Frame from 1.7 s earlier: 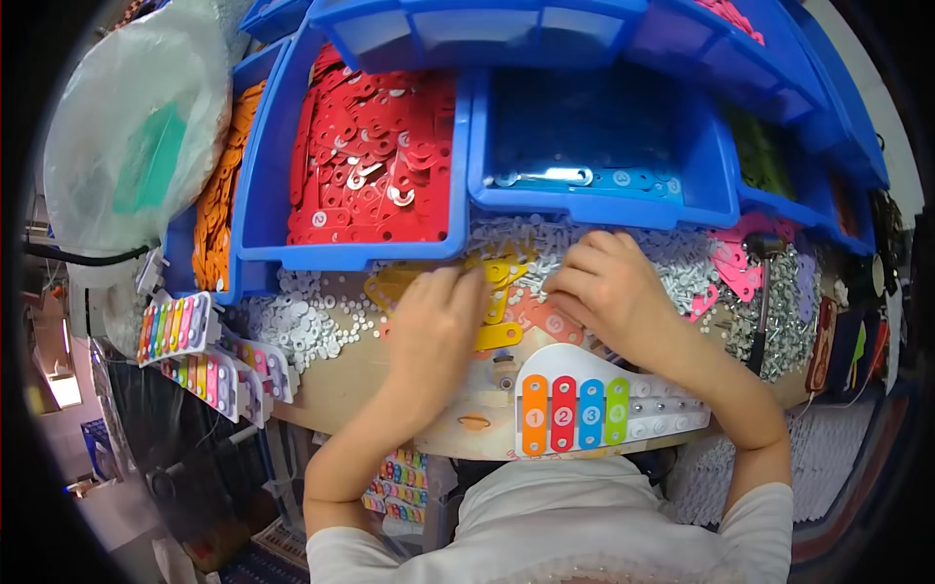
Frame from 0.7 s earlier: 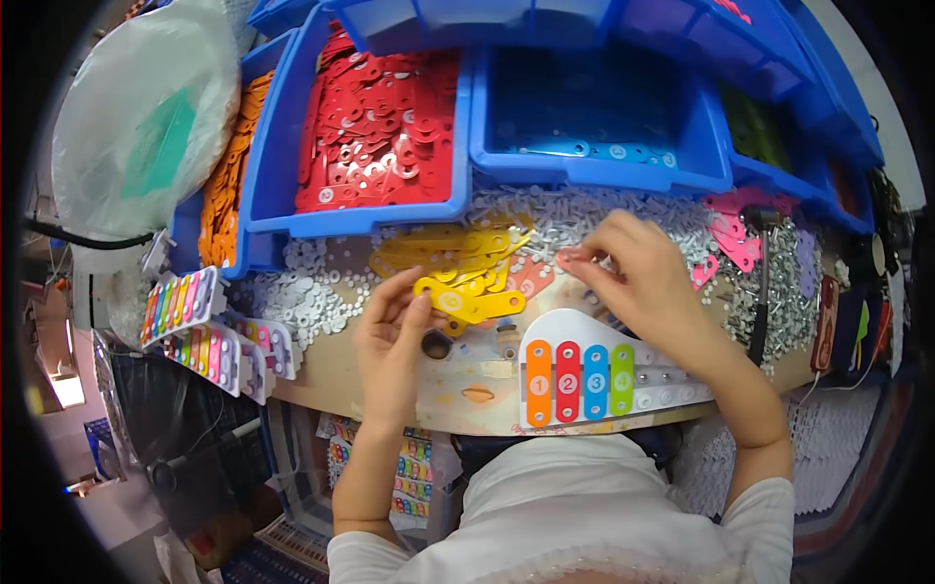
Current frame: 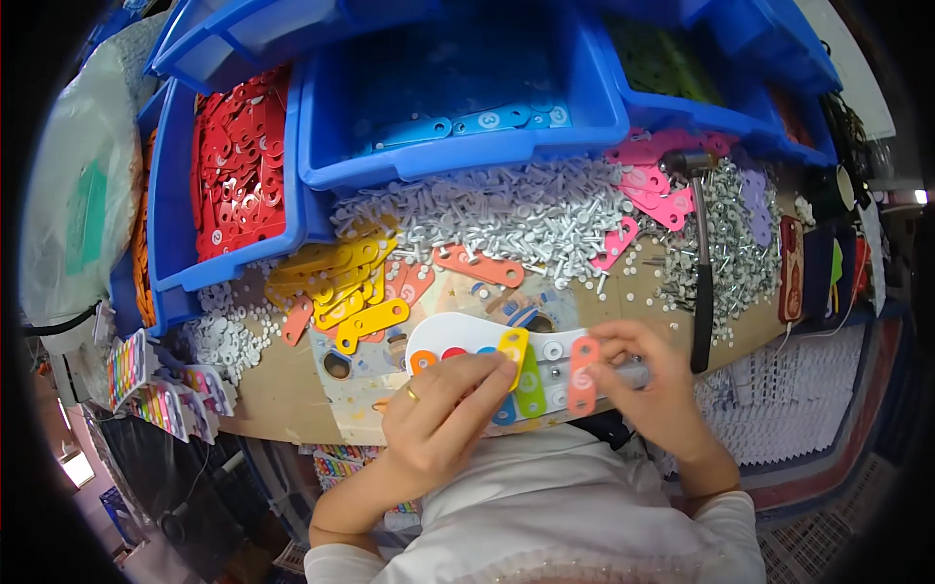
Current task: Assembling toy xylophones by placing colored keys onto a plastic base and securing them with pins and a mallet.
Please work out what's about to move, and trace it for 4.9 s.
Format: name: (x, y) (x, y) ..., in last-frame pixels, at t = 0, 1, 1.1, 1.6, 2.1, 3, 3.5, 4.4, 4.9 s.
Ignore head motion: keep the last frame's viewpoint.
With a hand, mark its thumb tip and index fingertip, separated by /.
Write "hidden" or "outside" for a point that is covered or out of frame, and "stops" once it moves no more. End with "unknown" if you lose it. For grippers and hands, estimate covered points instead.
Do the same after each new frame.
yellow key: (511, 358) (577, 364) (587, 364) (586, 367) (596, 381) (586, 366) stops
salmon key: (583, 377) (555, 369) stops
salmon key: (479, 266) (479, 266) (479, 266) (479, 266) (479, 266) (479, 266) (502, 271) (416, 262) (458, 274)
pink key: (614, 244) (614, 244) (614, 244) (614, 244) (614, 244) (614, 244) (606, 246) (604, 238) (617, 289)
left hand: (491, 390)/(509, 363) (546, 404)/(578, 381) (571, 408)/(593, 393) (566, 421)/(578, 404) (593, 410)/(592, 357) (573, 417)/(587, 403) (482, 286)/(499, 265) (401, 252)/(399, 221) (446, 304)/(434, 264)
right hand: (592, 367)/(594, 331) (603, 382)/(610, 356) (619, 366)/(628, 341) (599, 378)/(600, 351) (604, 407)/(614, 389) (589, 371)/(587, 350) (617, 260)/(612, 237) (621, 260)/(607, 236) (618, 296)/(613, 270)

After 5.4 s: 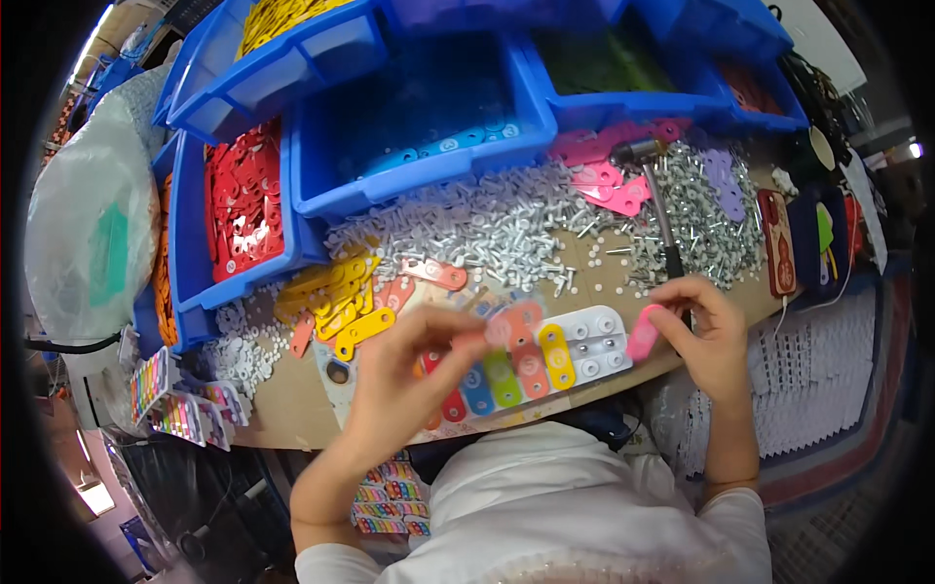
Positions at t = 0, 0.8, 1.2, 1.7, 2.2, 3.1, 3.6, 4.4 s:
salmon key: (508, 327) (448, 285) (375, 273) stops
pink key: (644, 333) (605, 326) (565, 328) (513, 308) (586, 348) (580, 341) (577, 344) (583, 355)
lavender key: hidden hidden (730, 193) (724, 199) (644, 320) (616, 376) (615, 349) (607, 342)
left hand: (475, 345)/(477, 329) (441, 341)/(437, 302) (490, 367)/(503, 333) (488, 349)/(506, 315) (571, 399)/(586, 369) (584, 393)/(591, 362) (594, 387)/(602, 357) (576, 380)/(579, 318)
right hand: (649, 315)/(649, 293) (613, 310)/(602, 298) (574, 302)/(563, 288) (721, 213)/(726, 205) (652, 333)/(660, 323) (632, 403)/(631, 388) (626, 347)/(608, 325) (612, 342)/(614, 302)

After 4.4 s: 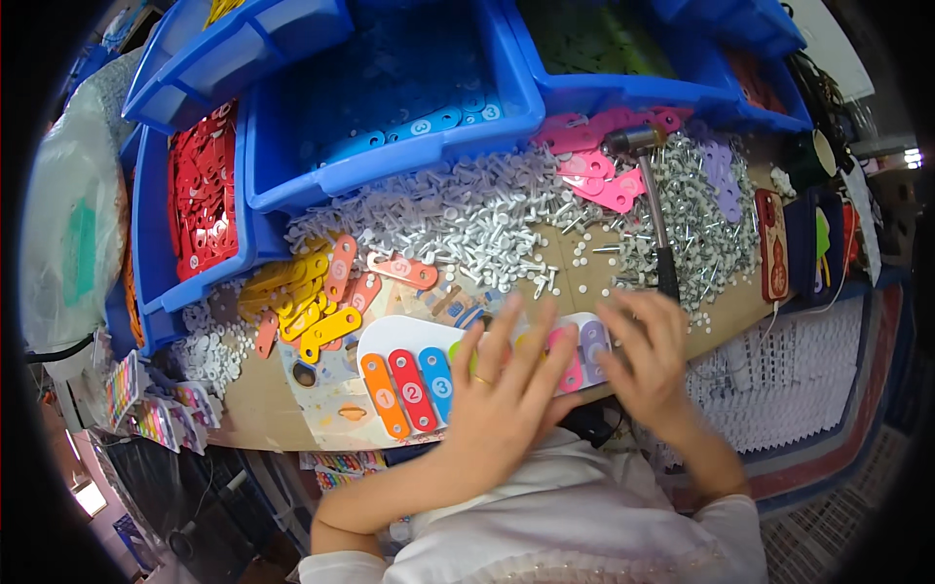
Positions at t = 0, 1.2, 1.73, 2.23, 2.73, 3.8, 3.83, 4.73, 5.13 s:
white pin: hidden (357, 340) (383, 362) (374, 371) stops
white pin: hidden hidden hidden hidden (346, 356) (395, 432) stops
white pin: hidden hidden hidden hidden (464, 289) (420, 425) stops
white pin: hidden hidden hidden hidden hidden hidden hidden (548, 256) (473, 332)
left hand: (558, 387)/(565, 325) (365, 358)/(361, 342) (400, 387)/(396, 365) (413, 290)/(414, 269) (359, 376)/(348, 364) (386, 365)/(372, 343) (401, 352)/(393, 329) (450, 303)/(449, 274) (440, 368)/(443, 345)
right hand: (599, 348)/(603, 305) (449, 364)/(439, 351) (443, 393)/(420, 371) (470, 269)/(457, 250) (488, 316)/(483, 302) (490, 334)/(494, 319) (495, 320)/(497, 306) (561, 253)/(549, 239) (505, 345)/(491, 334)

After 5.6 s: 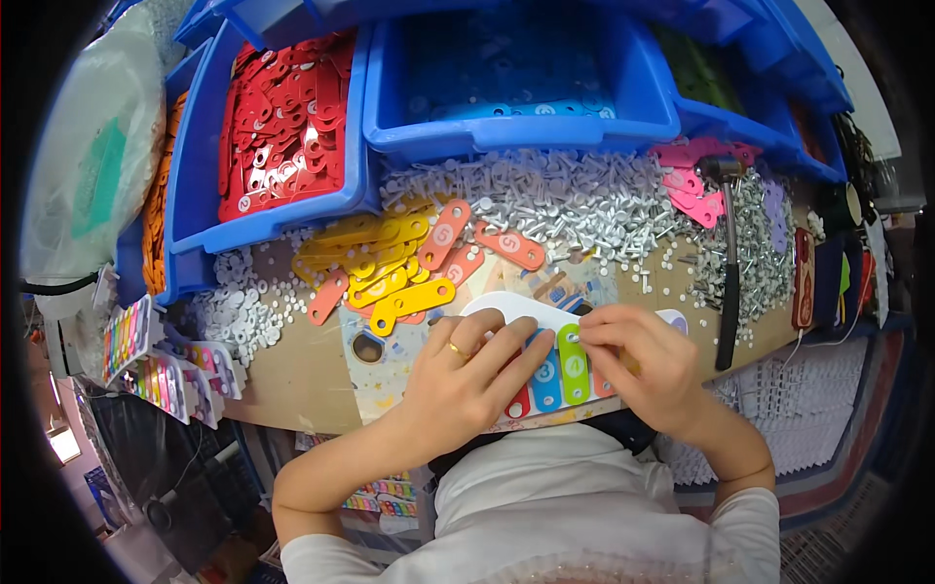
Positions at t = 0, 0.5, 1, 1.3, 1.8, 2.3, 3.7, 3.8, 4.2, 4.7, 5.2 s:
white pin: hidden hidden (606, 257) (590, 397) (578, 399) stops
white pin: hidden hidden hidden hidden hidden hidden hidden hidden hidden (668, 263) (637, 374)
left hand: (515, 377)/(544, 338) (543, 337)/(550, 302) (515, 283)/(528, 262) (528, 413)/(547, 386) (537, 426)/(549, 412) (533, 439)/(537, 424) (572, 378)/(598, 338) (576, 382)/(588, 345) (561, 386)/(601, 335) (554, 288)/(567, 270) (523, 265)/(549, 248)
right hand: (593, 348)/(588, 330) (596, 326)/(591, 308) (614, 274)/(620, 262) (607, 408)/(611, 393) (585, 400)/(592, 390) (603, 371)/(614, 359) (622, 364)/(627, 344) (620, 366)/(624, 343) (636, 255)/(639, 245) (671, 281)/(674, 264) (637, 392)/(642, 381)

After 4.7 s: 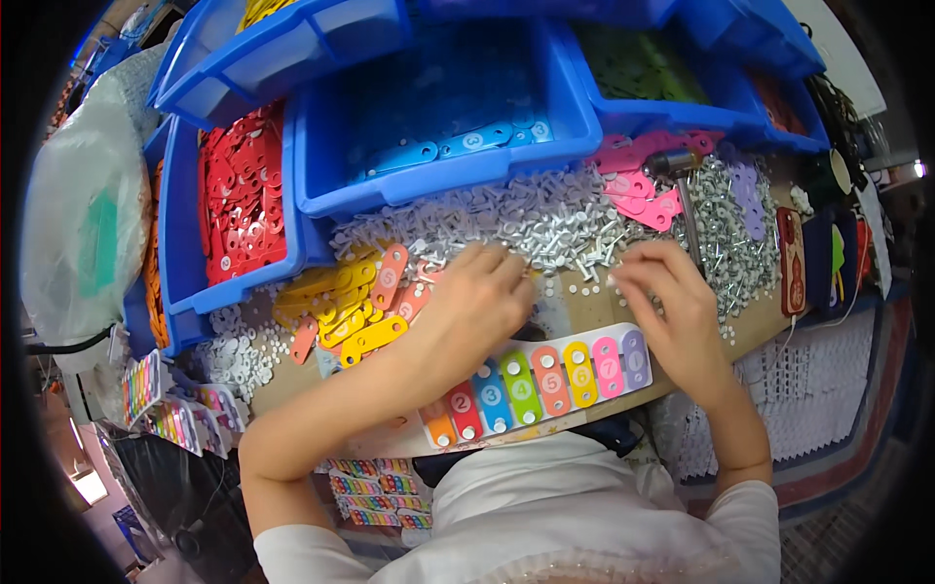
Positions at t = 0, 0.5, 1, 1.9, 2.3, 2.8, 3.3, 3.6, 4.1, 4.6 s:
white pin: (611, 277) (589, 391) stops
white pin: hidden (493, 270) (561, 400) stops
left hand: (507, 310)/(516, 292) (465, 295)/(489, 275) (538, 404)/(550, 381) (551, 419)/(562, 399) (529, 385)/(535, 351) (536, 325)/(560, 304) (590, 378)/(630, 335) (591, 373)/(621, 339) (578, 364)/(605, 327) (582, 387)/(616, 346)
right hand: (626, 291)/(625, 274) (601, 405)/(602, 395) (597, 412)/(593, 397) (600, 353)/(599, 336) (548, 293)/(546, 279) (651, 341)/(660, 323) (626, 369)/(633, 347) (642, 305)/(645, 294) (613, 257)/(623, 251) (658, 312)/(659, 299)

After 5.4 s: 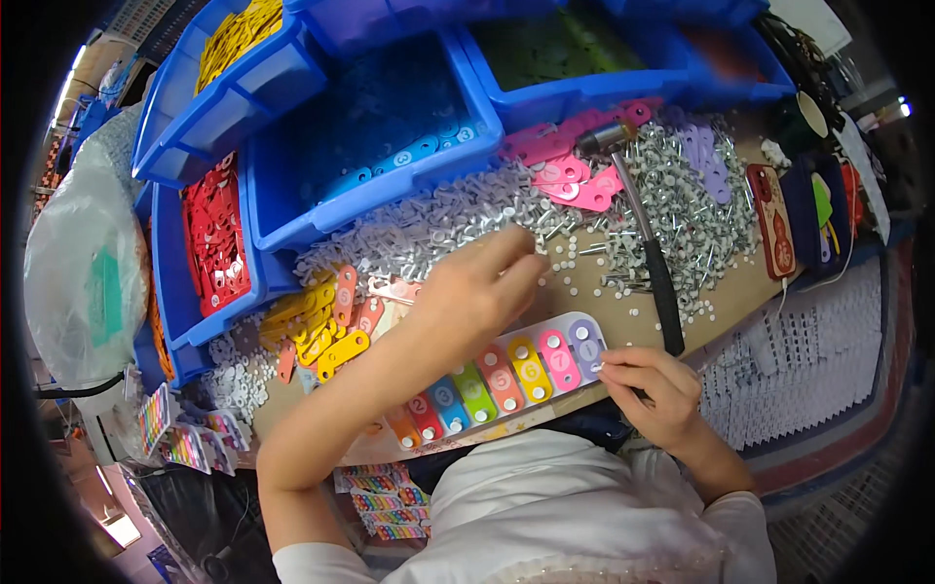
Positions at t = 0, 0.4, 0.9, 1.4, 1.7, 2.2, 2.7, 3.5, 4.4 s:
white xylophone base: (476, 388) (476, 388) (476, 388) (476, 388) (487, 379) (496, 371) (487, 367) (491, 373) (481, 375)
black-handled mallet: (650, 238) (650, 238) (650, 238) (650, 238) (650, 238) (662, 231) (652, 402) (577, 405) (508, 419)
left hand: (520, 291)/(535, 273) (548, 388)/(564, 369) (554, 408)/(572, 384) (460, 408)/(463, 371) (394, 380)/(388, 355) (403, 371)/(392, 364) (400, 375)/(384, 334) (409, 391)/(396, 352) (412, 386)/(398, 353)
right hand: (604, 373)/(610, 370) (602, 386)/(599, 379) (607, 376)/(605, 363) (614, 310)/(606, 295) (612, 280)/(605, 266) (644, 178)/(644, 143) (653, 365)/(636, 349) (553, 403)/(562, 387) (493, 416)/(497, 402)

